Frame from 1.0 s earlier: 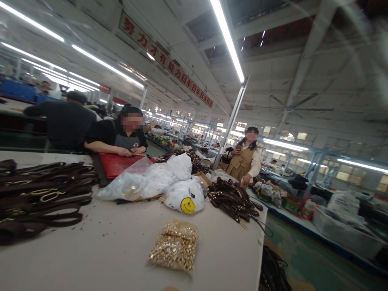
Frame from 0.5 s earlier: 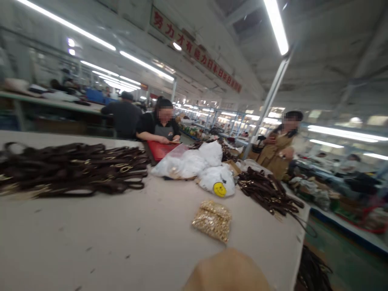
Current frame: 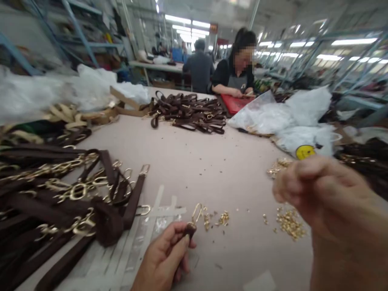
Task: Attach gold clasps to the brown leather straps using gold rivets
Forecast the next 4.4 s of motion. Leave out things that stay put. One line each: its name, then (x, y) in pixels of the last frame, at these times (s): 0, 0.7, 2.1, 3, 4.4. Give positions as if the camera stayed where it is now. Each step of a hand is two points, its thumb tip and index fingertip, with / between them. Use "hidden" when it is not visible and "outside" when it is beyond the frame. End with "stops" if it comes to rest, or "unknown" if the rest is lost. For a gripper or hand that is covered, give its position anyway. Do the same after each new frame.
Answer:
brown leather strap with gold clasp: (189, 233) (181, 255) (204, 230) (203, 242) (211, 258)
small gold rivet: hidden (264, 205) (227, 223) (214, 241) hidden
left hand: (194, 219)/(195, 218) (197, 226)/(197, 216) (214, 235)/(211, 227) (210, 245)/(219, 239) (216, 259)/(221, 266)
right hand: (301, 173)/(278, 173) (274, 215)/(265, 212) (232, 236)/(228, 233) (221, 245)/(218, 247) (219, 264)/(216, 254)

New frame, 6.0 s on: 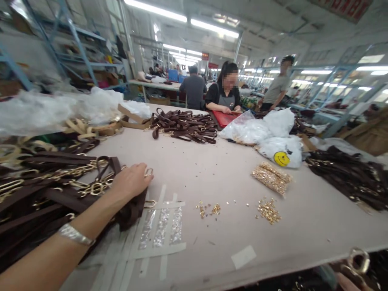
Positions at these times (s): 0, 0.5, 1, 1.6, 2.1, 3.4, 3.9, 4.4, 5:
brown leather strap with gold clasp: (139, 200) (129, 214) (131, 223) (163, 216) (198, 223) (206, 214) (207, 216) (208, 217) (205, 221)
small gold rivet: hidden hidden hidden (207, 205) (215, 208) hidden hidden hidden hidden
left hand: (151, 174)/(146, 171) (150, 181)/(147, 179) (154, 189)/(150, 191) (174, 191)/(174, 190) (209, 214)/(208, 209) unknown

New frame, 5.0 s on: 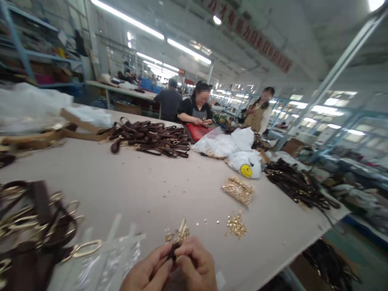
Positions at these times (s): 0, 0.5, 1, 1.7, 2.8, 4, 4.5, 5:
brown leather strap with gold clasp: (173, 254) (171, 258) (169, 263) outside (165, 253) hidden hidden hidden
brown leather strap with gold clasp: hidden hidden hidden (70, 223) (70, 223) (70, 223) (74, 216) (72, 216)

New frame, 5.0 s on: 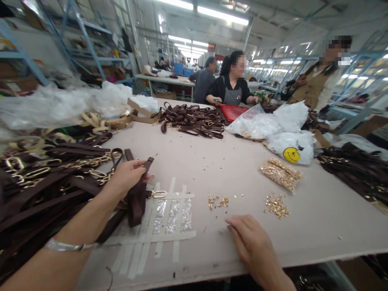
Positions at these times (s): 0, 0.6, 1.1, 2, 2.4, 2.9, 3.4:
brown leather strap with gold clasp: (143, 174) (169, 219) (194, 221) (205, 226) (198, 232) hidden hidden
small gold rivet: hidden hidden (218, 206) (215, 217) (209, 213) hidden hidden
left hand: (150, 171)/(151, 165) (182, 203)/(181, 192) (202, 217)/(202, 206) (210, 230)/(214, 215) (212, 218)/(208, 208) unknown
right hand: (235, 227)/(228, 223) (216, 211)/(210, 215) (218, 213)/(217, 220) (215, 223)/(219, 225) (249, 212)/(246, 209) (265, 211)/(259, 207) (251, 211)/(248, 211)

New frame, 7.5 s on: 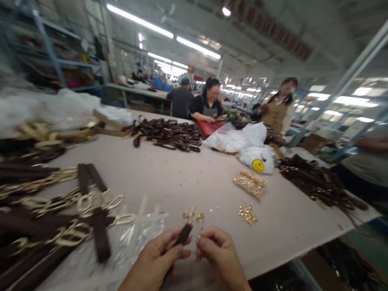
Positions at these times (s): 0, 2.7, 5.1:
brown leather strap with gold clasp: (181, 241) (169, 252) hidden
brown leather strap with gold clasp: (100, 234) (100, 234) (92, 221)
left hand: (185, 254)/(189, 235) (177, 253)/(177, 250) (98, 214)/(95, 210)
right hand: (195, 247)/(195, 247) (222, 224)/(221, 225) unknown

